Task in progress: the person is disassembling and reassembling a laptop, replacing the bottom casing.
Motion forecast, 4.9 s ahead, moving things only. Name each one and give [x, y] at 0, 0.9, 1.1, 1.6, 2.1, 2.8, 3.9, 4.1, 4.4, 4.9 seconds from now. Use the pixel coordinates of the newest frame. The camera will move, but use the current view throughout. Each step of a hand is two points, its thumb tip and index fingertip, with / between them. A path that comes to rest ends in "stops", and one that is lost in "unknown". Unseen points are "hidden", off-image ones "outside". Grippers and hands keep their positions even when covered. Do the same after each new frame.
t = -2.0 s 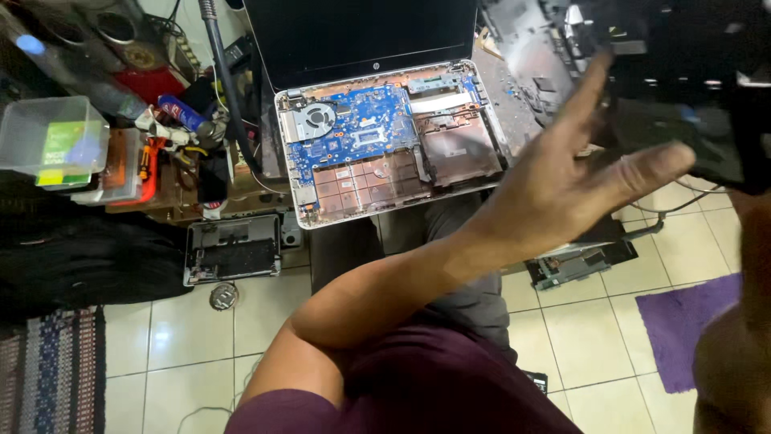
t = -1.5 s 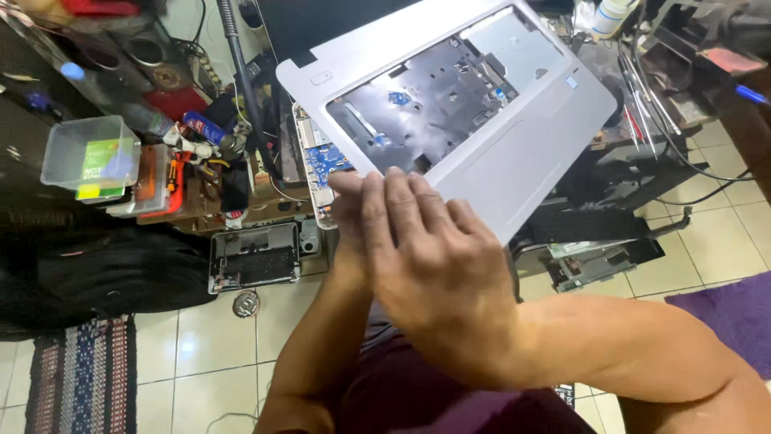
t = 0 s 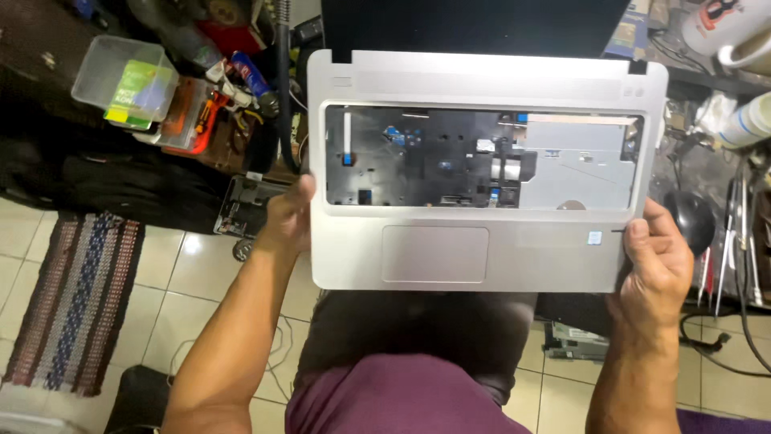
silver laptop palmrest cover with touchpad: [479, 175] [480, 195] [464, 205] [449, 208] [455, 211] [492, 173] [462, 218] [458, 220] [450, 216] [449, 217]
left hand: [306, 183]/[351, 171] [342, 201]/[351, 187] [338, 203]/[354, 185] [331, 206]/[327, 184] [336, 208]/[326, 186] [309, 160]/[314, 162] [307, 187]/[337, 195] [307, 191]/[338, 193] [307, 193]/[336, 189] [308, 183]/[330, 180]
right hand: [636, 225]/[635, 200] [609, 250]/[612, 229] [601, 253]/[609, 235] [582, 251]/[583, 235] [585, 255]/[584, 244] [680, 259]/[658, 245] [591, 200]/[594, 195] [588, 198]/[593, 196] [592, 203]/[593, 202] [598, 211]/[602, 213]

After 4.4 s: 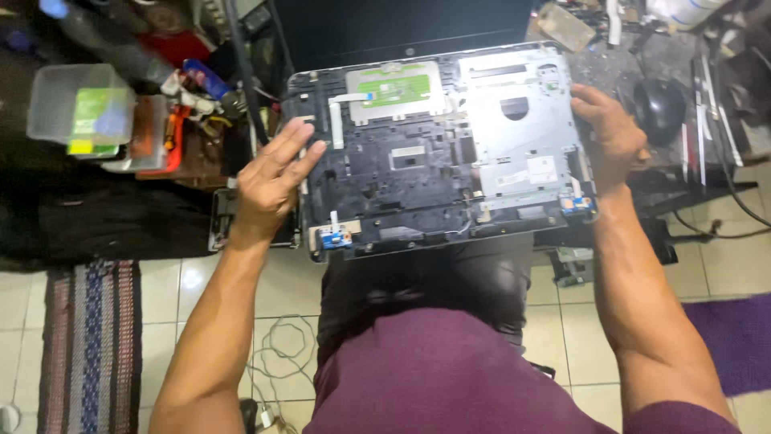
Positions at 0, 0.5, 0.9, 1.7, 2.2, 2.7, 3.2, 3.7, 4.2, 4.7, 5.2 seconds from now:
silver laptop palmrest cover with touchpad: [438, 151] [438, 151] [426, 143] [433, 151] [433, 144] [424, 136] [445, 134] [444, 73] [389, 156] [353, 178] [357, 177]
left hand: [294, 159]/[322, 146] [293, 152]/[314, 144] [280, 150]/[302, 146] [288, 172]/[314, 164] [279, 155]/[300, 140] [278, 135]/[289, 124] [269, 102]/[275, 76] [272, 114]/[282, 121] [258, 160]/[274, 158] [235, 171]/[248, 170] [234, 167]/[251, 169]
right hand: [570, 108]/[570, 104] [577, 110]/[581, 109] [580, 117]/[583, 107] [581, 116]/[573, 111] [567, 112]/[573, 106] [568, 98]/[570, 94] [611, 113]/[604, 83] [612, 95]/[624, 103] [526, 160]/[528, 167] [508, 109]/[509, 83] [495, 114]/[499, 92]

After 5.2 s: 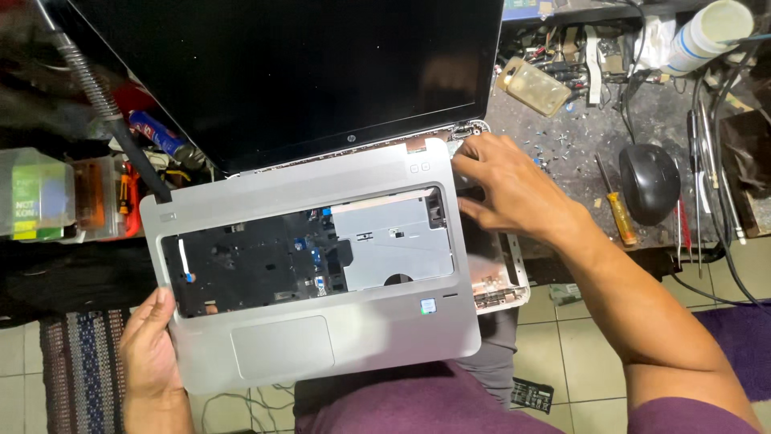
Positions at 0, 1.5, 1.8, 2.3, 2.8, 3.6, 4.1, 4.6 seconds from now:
silver laptop palmrest cover with touchpad: [313, 265] [359, 249] [365, 250] [367, 245] [366, 240] [375, 234] stops
left hand: [164, 290]/[189, 280] [214, 269]/[218, 259] [226, 272]/[224, 266] [234, 272]/[225, 269] [247, 271]/[226, 243] stops
right hand: [458, 202]/[461, 179] [499, 224]/[499, 194] [502, 221]/[509, 193] [502, 213]/[507, 188] [502, 211]/[506, 186] [504, 211]/[508, 186] [510, 214]/[510, 185] [506, 211]/[504, 186]

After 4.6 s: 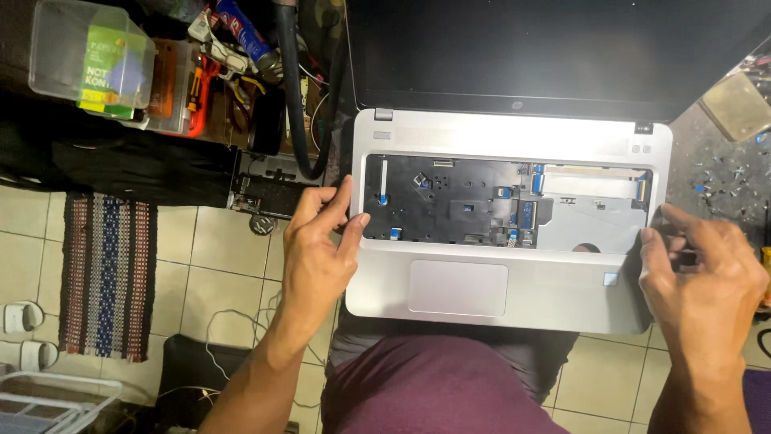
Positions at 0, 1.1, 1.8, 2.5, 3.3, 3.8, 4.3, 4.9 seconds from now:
left hand: [364, 215]/[351, 178] [363, 150]/[361, 115] [376, 124]/[366, 116] [372, 124]/[364, 120] [374, 126]/[360, 113] [371, 125]/[360, 112] [365, 121]/[363, 116] [369, 118]/[356, 102]
right hand: [657, 234]/[667, 206] [662, 151]/[677, 125] [662, 134]/[671, 148] [668, 128]/[684, 131] [444, 173]/[452, 149] [397, 160]/[406, 133] [407, 169]/[401, 133] [424, 173]/[434, 154]

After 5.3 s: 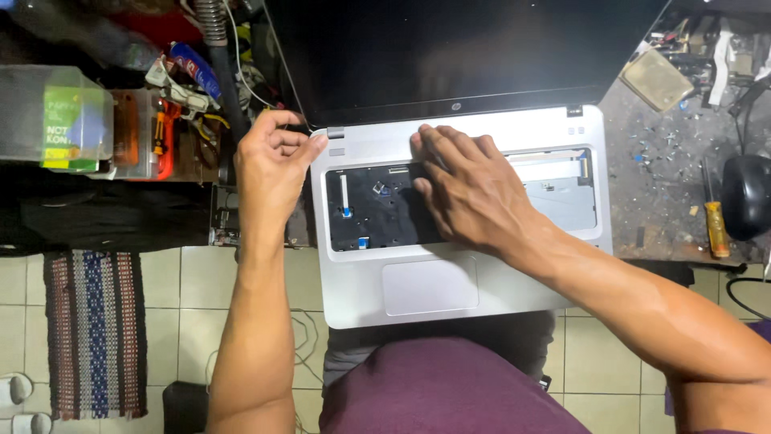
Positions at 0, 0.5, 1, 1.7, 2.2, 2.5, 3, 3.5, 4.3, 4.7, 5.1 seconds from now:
left hand: [324, 139]/[303, 121] [327, 138]/[304, 119] [327, 137]/[306, 124] [325, 136]/[315, 142] [325, 195]/[319, 193] [328, 223]/[321, 219] [331, 263]/[325, 265] [333, 271]/[333, 268] [344, 297]/[344, 294] stops
right hand: [416, 181]/[424, 162] [535, 159]/[532, 129] [553, 145]/[548, 125] [588, 104]/[604, 113] [615, 170]/[612, 171] [607, 190]/[618, 191] [612, 237]/[623, 242] [612, 256]/[621, 264] [600, 289]/[599, 295] [578, 290]/[573, 309] [534, 297]/[532, 317]

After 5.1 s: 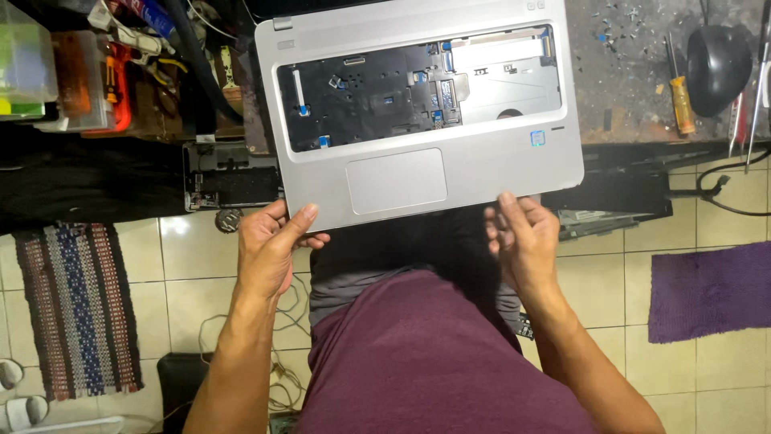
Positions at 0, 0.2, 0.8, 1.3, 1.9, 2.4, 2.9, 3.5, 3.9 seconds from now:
left hand: [312, 209]/[313, 209] [313, 209]/[313, 208] [314, 209]/[314, 214] [313, 205]/[314, 212] [307, 201]/[304, 209] [284, 159]/[277, 174] [374, 77]/[376, 32] [387, 85]/[381, 41] [479, 74]/[481, 20]
right hand: [503, 192]/[502, 215] [463, 197]/[467, 213] [407, 211]/[409, 225] [353, 223]/[356, 230] [347, 226]/[349, 223] [351, 182]/[344, 165] [396, 70]/[389, 35] [533, 44]/[535, 0] [752, 111]/[757, 92]

